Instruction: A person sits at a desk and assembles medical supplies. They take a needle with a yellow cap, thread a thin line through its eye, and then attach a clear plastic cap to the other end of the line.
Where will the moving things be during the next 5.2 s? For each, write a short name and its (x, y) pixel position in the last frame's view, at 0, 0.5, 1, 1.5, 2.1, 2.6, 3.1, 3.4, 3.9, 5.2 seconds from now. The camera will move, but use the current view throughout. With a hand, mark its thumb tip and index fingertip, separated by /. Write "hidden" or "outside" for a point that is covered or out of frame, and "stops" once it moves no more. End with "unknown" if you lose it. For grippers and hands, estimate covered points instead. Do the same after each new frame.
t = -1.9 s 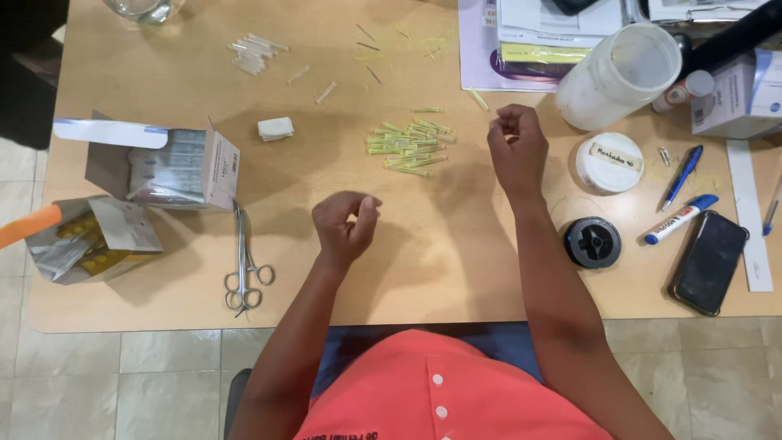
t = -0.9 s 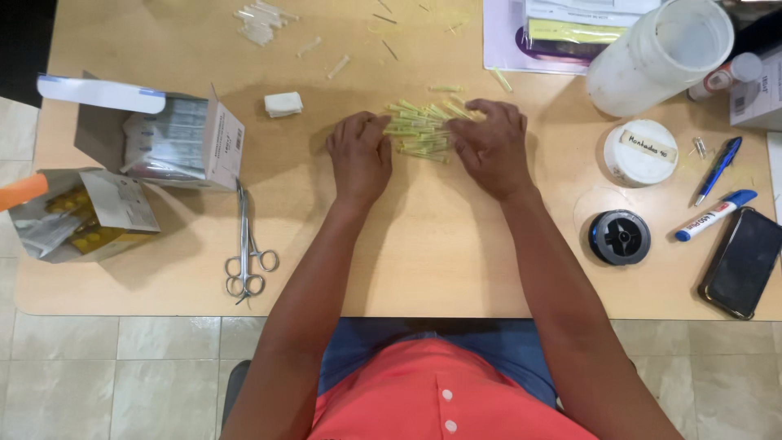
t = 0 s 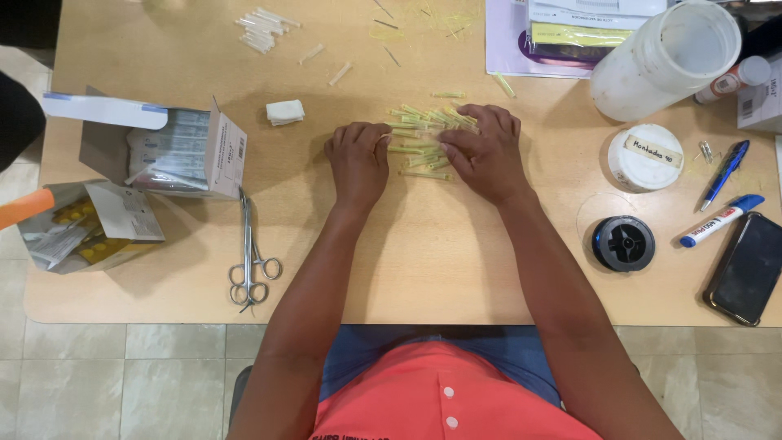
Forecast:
pile of yellow capped needles: (426, 138) (421, 144) (417, 147) (417, 147) (417, 147) (417, 147) (417, 147) (445, 139) (439, 145) (439, 145)
yellow capped needle: (448, 94) (438, 98) (424, 102) (408, 107) (362, 89) (370, 97) (510, 160) (593, 165) (698, 170) (692, 171)
left hand: (384, 136)/(387, 130) (377, 129)/(385, 121) (382, 122)/(382, 109) (392, 125)/(397, 113) (365, 112)/(357, 91) (370, 115)/(368, 102) (464, 186)/(462, 170) (427, 150)/(428, 139) (394, 146)/(400, 132) (383, 150)/(400, 136)
right hand: (444, 146)/(443, 138) (433, 101)/(423, 97) (421, 83)/(419, 67) (411, 97)/(409, 88) (403, 112)/(398, 109) (404, 95)/(408, 90) (500, 167)/(497, 160) (688, 171)/(677, 170) (712, 188)/(713, 169) (476, 109)/(476, 97)

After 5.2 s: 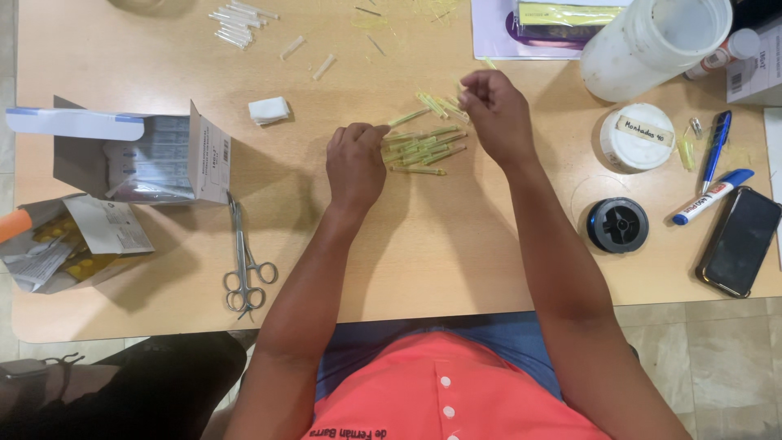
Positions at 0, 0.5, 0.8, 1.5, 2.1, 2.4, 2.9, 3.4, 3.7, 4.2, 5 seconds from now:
yellow capped needle: hidden hidden hidden hidden hidden (442, 122) (436, 128) (401, 125) (380, 116) (397, 124) (402, 127)
yellow capped needle: hidden hidden hidden hidden hidden hidden hidden hidden hidden (452, 116) (407, 128)
left hand: (371, 144)/(387, 129) (396, 138)/(399, 125) (384, 134)/(387, 121) (386, 138)/(393, 128) (383, 140)/(391, 134) (385, 144)/(395, 136) (416, 146)/(415, 130) (407, 139)/(401, 116) (386, 127)/(393, 122) (399, 135)/(407, 118) (402, 134)/(404, 126)
right hand: (464, 97)/(463, 84) (634, 128)/(647, 114) (726, 130)/(725, 118) (468, 103)/(451, 100) (450, 126)/(442, 120) (455, 130)/(456, 115) (455, 115)/(459, 95) (469, 104)/(475, 84) (454, 128)/(445, 115) (452, 120)/(443, 96) (414, 141)/(409, 121)

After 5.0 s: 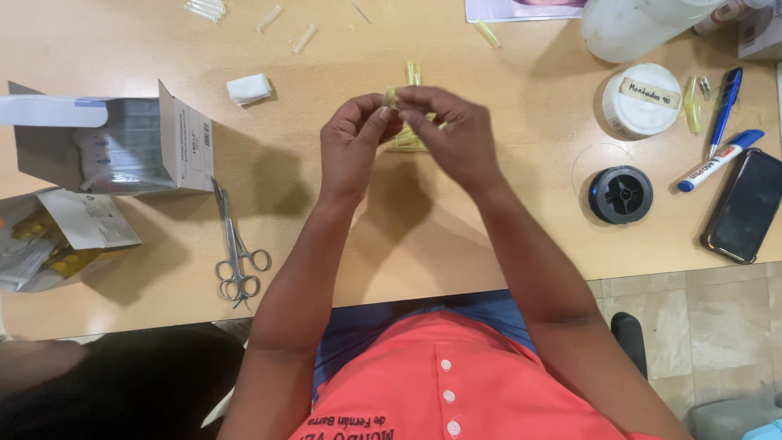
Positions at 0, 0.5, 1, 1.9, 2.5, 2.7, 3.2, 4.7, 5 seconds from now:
pile of yellow capped needles: (407, 134) (407, 134) (399, 122) (407, 129) (402, 128) (393, 126) (398, 129) (415, 126) (415, 126)
yellow capped needle: (389, 99) (348, 83) (347, 78) (371, 92) (371, 93) (372, 91) (364, 86) (392, 97) (415, 111)
yellow capped needle: (393, 99) (352, 83) (351, 78) (377, 93) (377, 96) (378, 94) (368, 87) (396, 98) (419, 112)
left hand: (388, 107)/(391, 97) (349, 98)/(348, 79) (347, 95)/(345, 77) (366, 104)/(366, 89) (368, 104)/(367, 90) (367, 103)/(368, 88) (360, 99)/(361, 86) (389, 114)/(391, 98) (405, 123)/(407, 108)
right hand: (402, 113)/(395, 91) (504, 49)/(497, 36) (429, 106)/(423, 104) (438, 120)/(430, 112) (417, 118)/(414, 111) (402, 115)/(396, 111) (396, 117)/(400, 112) (426, 121)/(425, 114) (414, 119)/(418, 111)

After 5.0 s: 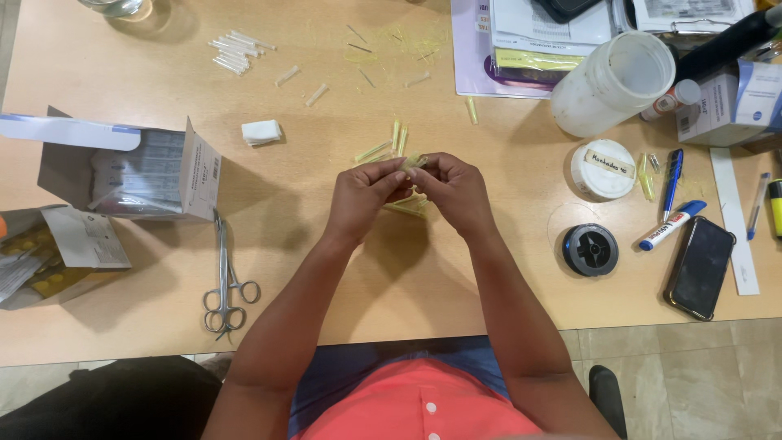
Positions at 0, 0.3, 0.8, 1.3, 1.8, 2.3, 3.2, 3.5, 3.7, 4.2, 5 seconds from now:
yellow capped needle: (412, 164) (475, 164) (563, 164) (644, 165) hidden hidden hidden hidden hidden hidden hidden
yellow capped needle: (415, 165) (479, 166) (567, 167) (648, 167) hidden hidden hidden hidden hidden hidden hidden
left hand: (403, 174)/(404, 161) (416, 194)/(417, 175) (405, 182)/(405, 162) (410, 182)/(411, 180) (412, 190)/(405, 195) (408, 188)/(404, 187) (395, 171)/(395, 162) (390, 164)/(371, 134) (396, 169)/(379, 137) (396, 171)/(401, 144) (405, 198)/(385, 161)
right hand: (411, 170)/(414, 165) (418, 195)/(422, 181) (678, 202)/(673, 194) (651, 179)/(656, 167) (398, 78)/(400, 53) (411, 106)/(418, 119) (423, 81)/(407, 66) (459, 123)/(432, 104) (472, 149)/(441, 131) (481, 179)/(472, 159) (427, 217)/(430, 212)

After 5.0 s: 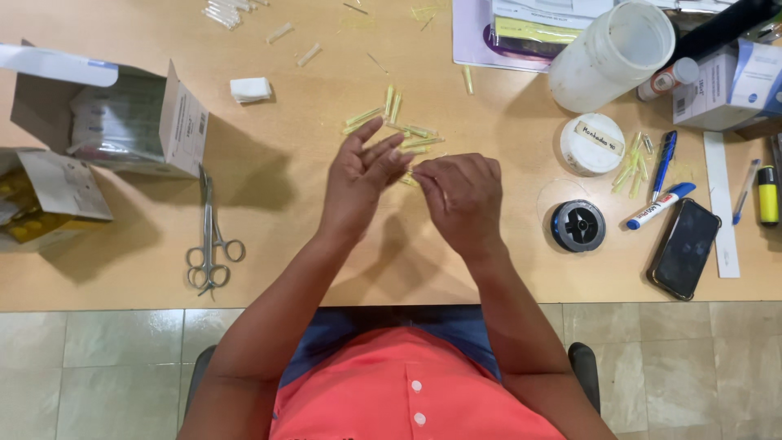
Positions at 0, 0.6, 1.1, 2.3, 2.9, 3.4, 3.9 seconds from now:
needle with yellow hub: (409, 177) (423, 199) (436, 191) (421, 191) (432, 203) (394, 170) (385, 143)
left hand: (394, 154)/(376, 118) (419, 207)/(426, 195) (424, 197)/(430, 188) (408, 198)/(418, 186) (430, 212)/(439, 205) (378, 172)/(393, 161) (380, 160)/(384, 143)
right hand: (416, 175)/(419, 171) (431, 195)/(432, 198) (438, 189)/(439, 183) (433, 190)/(432, 186) (451, 180)/(446, 177) (442, 201)/(443, 196) (454, 271)/(450, 275)

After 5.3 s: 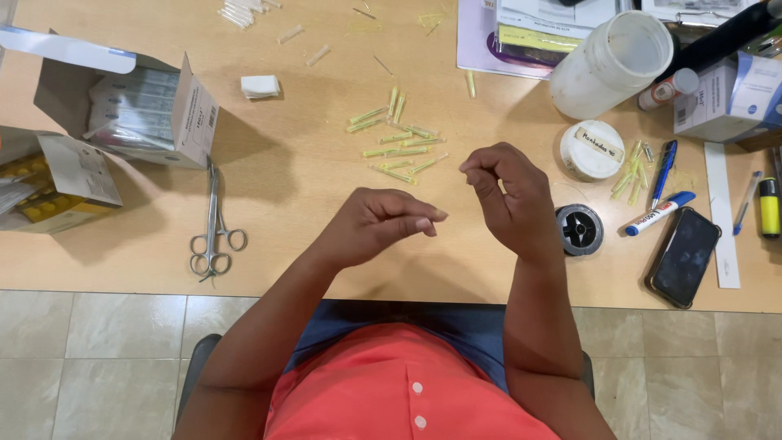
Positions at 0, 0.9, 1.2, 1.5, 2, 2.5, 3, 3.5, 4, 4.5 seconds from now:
needle with yellow hub: (441, 215) (417, 175) (438, 227) (417, 168) (412, 190) (421, 188) (422, 207) (423, 191) (422, 194) (409, 194)
left hand: (430, 224)/(441, 217) (410, 194)/(414, 175) (429, 238)/(438, 233) (409, 186)/(409, 164) (413, 199)/(418, 182) (407, 200)/(424, 189) (412, 209)/(421, 206) (409, 206)/(427, 192) (405, 207)/(427, 194) (408, 209)/(408, 197)
right hand: (472, 165)/(465, 165) (422, 224)/(415, 222) (451, 190)/(447, 194) (419, 207)/(422, 208) (421, 186)/(418, 189) (435, 192)/(428, 201) (433, 187)/(435, 186) (435, 192)/(429, 200) (439, 203)/(432, 209) (425, 205)/(432, 167)

